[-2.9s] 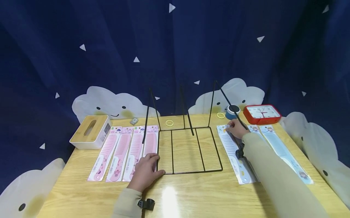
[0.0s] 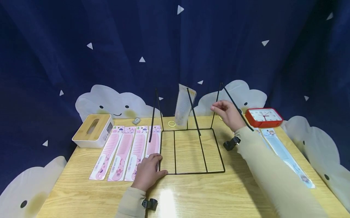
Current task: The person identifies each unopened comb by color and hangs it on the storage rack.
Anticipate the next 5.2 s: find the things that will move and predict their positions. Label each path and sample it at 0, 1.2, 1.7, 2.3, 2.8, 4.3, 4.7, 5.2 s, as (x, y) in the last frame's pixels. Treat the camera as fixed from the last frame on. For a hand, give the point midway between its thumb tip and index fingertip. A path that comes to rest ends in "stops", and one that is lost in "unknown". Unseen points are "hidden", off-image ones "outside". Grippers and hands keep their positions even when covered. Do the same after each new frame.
packaged pale blue wide-tooth comb: hidden (242, 154) (210, 172) (202, 173) (189, 132) (186, 115) stops
packaged blue comb: (270, 157) (270, 157) (270, 157) (270, 157) (270, 157) (258, 144) (265, 159) (246, 157)
right hand: (213, 107) (235, 125) (206, 138) (201, 135) (193, 107) (252, 126) (258, 133) (247, 129)

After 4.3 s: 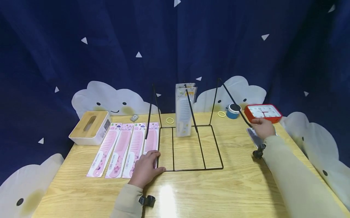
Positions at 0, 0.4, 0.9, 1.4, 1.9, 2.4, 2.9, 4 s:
packaged blue comb: (257, 141) (264, 155) (244, 154) (204, 167) (197, 168) (196, 163) (187, 124) (184, 118)
right hand: (251, 123) (257, 130) (245, 126) (203, 137) (198, 138) (197, 133) (189, 106) (244, 116)

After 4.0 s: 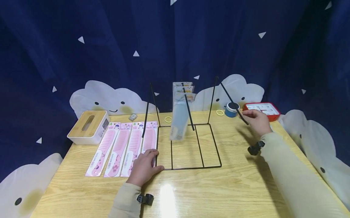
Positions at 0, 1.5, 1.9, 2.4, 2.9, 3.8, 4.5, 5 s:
packaged blue fine-tooth comb: hidden (225, 162) (201, 168) (196, 161) (187, 137) (182, 121) (183, 125) (183, 125)
right hand: (242, 115) (217, 129) (203, 135) (199, 128) (193, 110) (197, 108) (211, 144) (214, 153)

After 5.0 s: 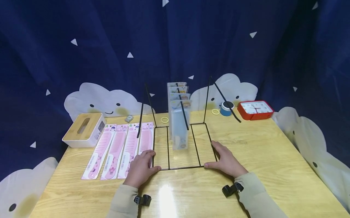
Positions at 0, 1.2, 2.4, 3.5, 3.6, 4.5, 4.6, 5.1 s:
packaged pink fine-tooth comb: (146, 143) (146, 149) (147, 178) (146, 167) (145, 162) (148, 116) (148, 113) (149, 109)
left hand: (160, 160) (148, 125) (144, 140) (137, 135) (138, 132) (144, 92) (144, 90) (140, 98)

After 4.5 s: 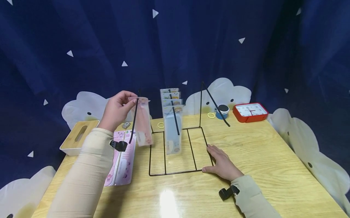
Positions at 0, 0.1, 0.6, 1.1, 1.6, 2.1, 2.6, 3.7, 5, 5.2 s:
packaged pink fine-tooth comb: (143, 122) (142, 119) (143, 97) stops
packaged pink wide-tooth comb: (125, 161) (125, 161) (125, 161) (129, 158) (131, 173) (137, 188) (136, 180) (143, 134) (144, 122) (144, 122)
left hand: (138, 99) (138, 96) (134, 104) (131, 133) (135, 143) (134, 150) (127, 149) (137, 107) (123, 141) (124, 142)

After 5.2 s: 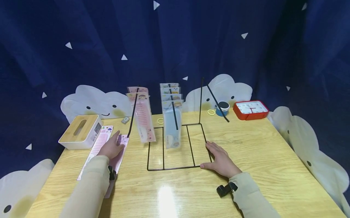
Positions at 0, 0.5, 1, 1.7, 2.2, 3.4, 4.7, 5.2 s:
packaged pink fine-tooth comb: (116, 162) (116, 174) (121, 172) (135, 161) (138, 154) (143, 122) stops
packaged pink wide-tooth comb: (96, 148) (96, 148) (96, 148) (96, 148) hidden hidden (106, 173) (117, 176)
left hand: (123, 138) (126, 147) (120, 142) (127, 139) (129, 129) (121, 112) (115, 142) (123, 141)

